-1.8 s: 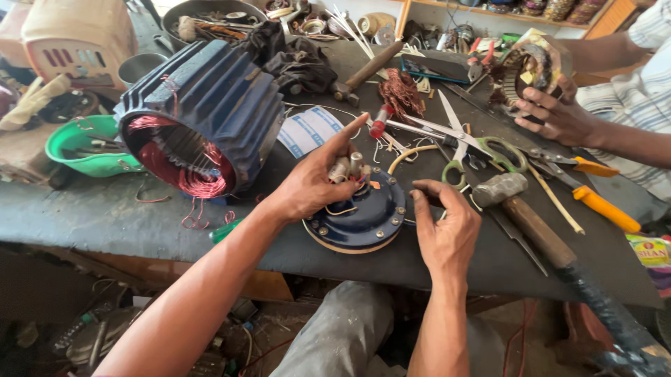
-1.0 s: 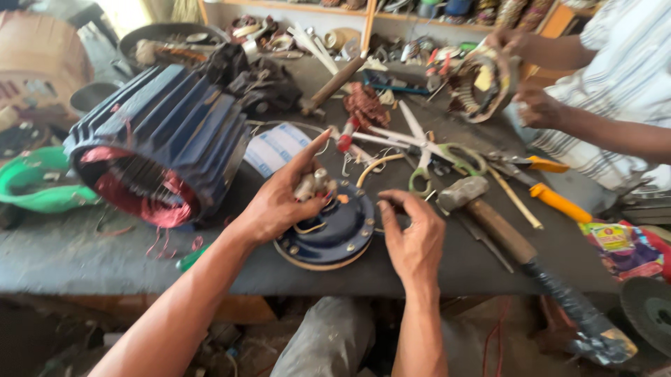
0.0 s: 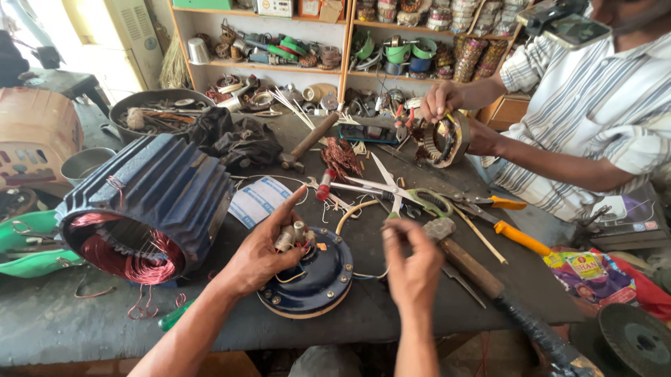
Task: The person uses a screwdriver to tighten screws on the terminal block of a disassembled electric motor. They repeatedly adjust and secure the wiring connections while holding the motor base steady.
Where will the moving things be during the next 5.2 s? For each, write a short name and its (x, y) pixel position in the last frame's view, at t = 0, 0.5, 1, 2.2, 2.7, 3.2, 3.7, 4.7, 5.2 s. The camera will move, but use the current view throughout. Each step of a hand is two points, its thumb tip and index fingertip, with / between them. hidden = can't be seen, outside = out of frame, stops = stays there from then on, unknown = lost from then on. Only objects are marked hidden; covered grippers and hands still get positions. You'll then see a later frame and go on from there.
yellow-handled screwdriver: (449, 116) (449, 116) (449, 116) (428, 138) (361, 213) (354, 252) stops
right hand: (388, 229)/(389, 220) (482, 161)/(482, 155) (475, 146)/(468, 141) (440, 128)/(435, 126) (356, 221)/(361, 207) (362, 261)/(347, 243) (351, 264)/(340, 241) (353, 255)/(340, 238) (345, 249)/(339, 236)

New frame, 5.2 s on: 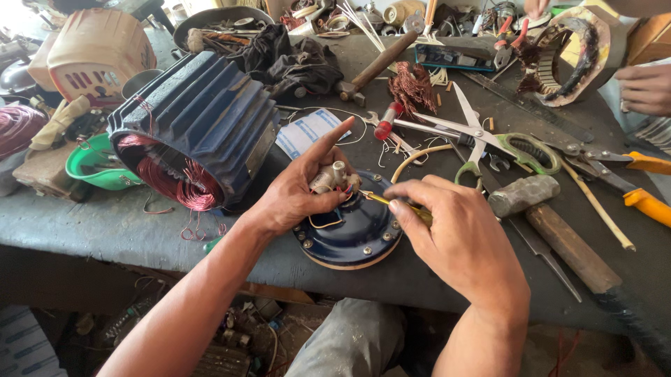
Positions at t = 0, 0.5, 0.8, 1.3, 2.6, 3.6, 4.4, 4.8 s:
yellow-handled screwdriver: (407, 207) (403, 206) (404, 207) (404, 205) (390, 231) stops
left hand: (345, 203)/(350, 121) (343, 203)/(350, 120) (346, 205)/(351, 122) (355, 201)/(338, 123) (352, 197)/(331, 119) (351, 197)/(332, 117) stops
right hand: (394, 207)/(389, 190) (390, 216)/(387, 191) (394, 216)/(395, 192) (403, 209)/(404, 191) (383, 225)/(384, 211) (383, 226)/(384, 212) (377, 226)/(380, 209) (378, 228)/(381, 208)

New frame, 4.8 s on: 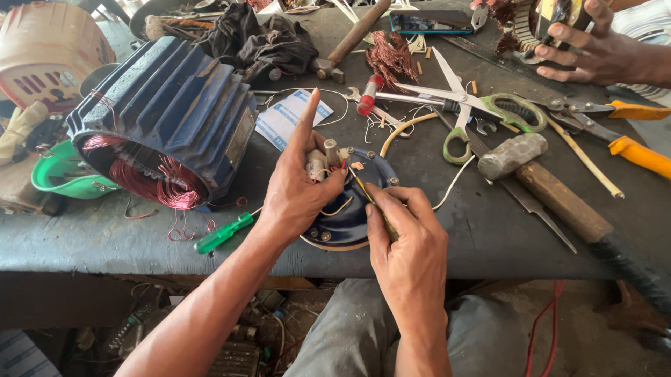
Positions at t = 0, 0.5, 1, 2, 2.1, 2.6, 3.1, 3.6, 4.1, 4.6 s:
yellow-handled screwdriver: (377, 207) (375, 206) (390, 200) (361, 189) (361, 188) (359, 188) (358, 190) (358, 187) (359, 188) (362, 192)
right hand: (371, 205)/(371, 184) (369, 206)/(370, 184) (379, 201)/(384, 178) (371, 209)/(369, 185) (370, 210)/(369, 185) (370, 216)/(368, 188) (367, 220)/(363, 191) (369, 225)/(363, 188) (374, 217)/(369, 190) (372, 213)/(370, 187)

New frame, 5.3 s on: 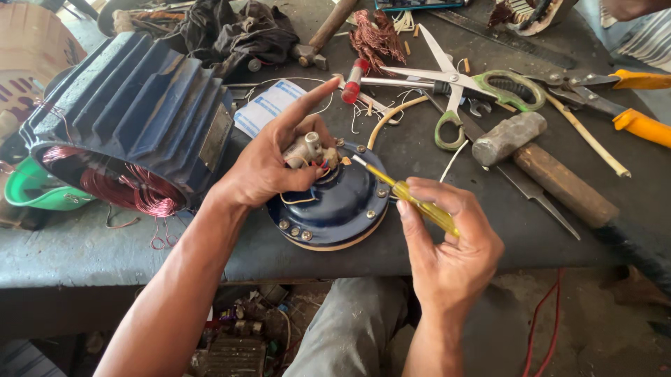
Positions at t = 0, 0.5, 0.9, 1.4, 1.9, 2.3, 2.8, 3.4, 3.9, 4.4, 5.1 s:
yellow-handled screwdriver: (407, 194) (389, 200) (385, 200) (385, 201) (377, 191) (375, 189) (375, 190) (363, 181) (364, 183) (360, 182) (368, 209)
right hand: (403, 201)/(416, 187) (385, 205)/(395, 199) (383, 205)/(392, 197) (374, 200)/(385, 185) (373, 185)/(382, 183) (364, 184)/(371, 177) (361, 197)/(373, 179) (363, 186)/(370, 179) (362, 188)/(368, 182) (358, 187)/(364, 178) (357, 214)/(356, 188)

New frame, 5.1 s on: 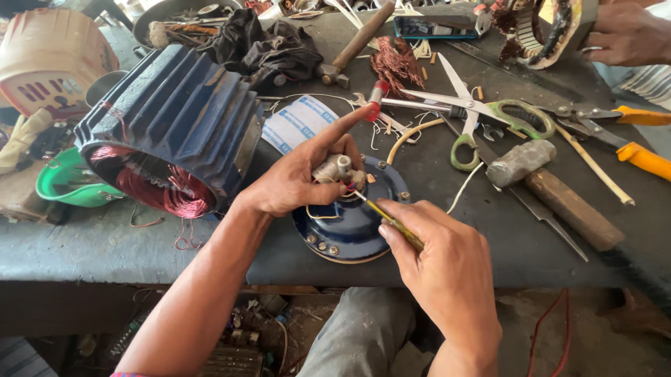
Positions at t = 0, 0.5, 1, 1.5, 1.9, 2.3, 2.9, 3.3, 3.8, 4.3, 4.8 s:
yellow-handled screwdriver: (392, 221) (375, 206) (377, 218) (389, 208) (360, 220) (356, 217) (358, 218) (355, 222) (360, 227) (366, 225) (367, 221)
round dark blue motor base with terminal block: (350, 212) (348, 213) (349, 212) (345, 211) (338, 209) (334, 210) (333, 212) (335, 212) (336, 214) (337, 217) (328, 224)
left hand: (345, 195)/(370, 106) (342, 201)/(369, 106) (339, 204)/(373, 110) (329, 198)/(360, 104) (328, 186)/(331, 110) (325, 185)/(321, 111) (325, 184)/(317, 109) (328, 186)/(316, 111) (338, 195)/(321, 109) (328, 198)/(324, 112) (321, 191)/(332, 117)
right hand: (382, 226)/(381, 202) (380, 220)/(377, 194) (375, 231)/(373, 205) (382, 210)/(389, 193) (353, 203)/(354, 181) (345, 202)/(352, 188) (348, 198)/(354, 190) (344, 207)/(355, 194) (347, 207)/(357, 188) (352, 208)/(363, 187) (345, 214)/(360, 198)

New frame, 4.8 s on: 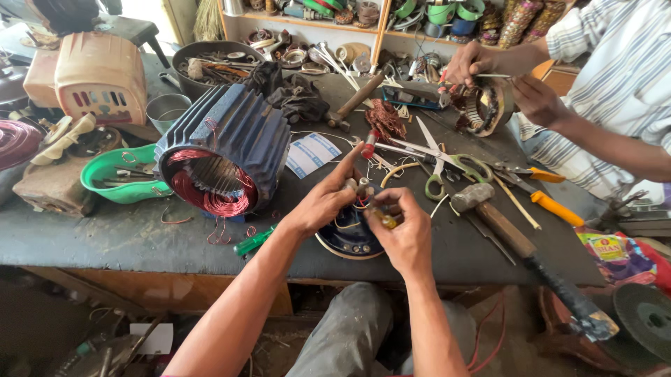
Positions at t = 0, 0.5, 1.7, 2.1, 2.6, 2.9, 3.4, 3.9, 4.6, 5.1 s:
yellow-handled screwdriver: (384, 217) (399, 211) (395, 225) (394, 225) (392, 224) (393, 219) (385, 209) (381, 208) (385, 211) (392, 215)
left hand: (353, 195)/(361, 147) (354, 192)/(369, 150) (357, 190)/(380, 165) (356, 190)/(379, 165) (356, 191)/(379, 164) (354, 190)/(379, 162) (353, 190)/(376, 152) stops
right hand: (368, 212)/(380, 201) (381, 214)/(390, 196) (389, 229)/(388, 211) (389, 230)/(387, 209) (388, 228)/(386, 209) (388, 218)/(388, 207) (382, 213)/(380, 198) (385, 216)/(386, 204) (386, 219)/(386, 208) (383, 216)/(392, 209)

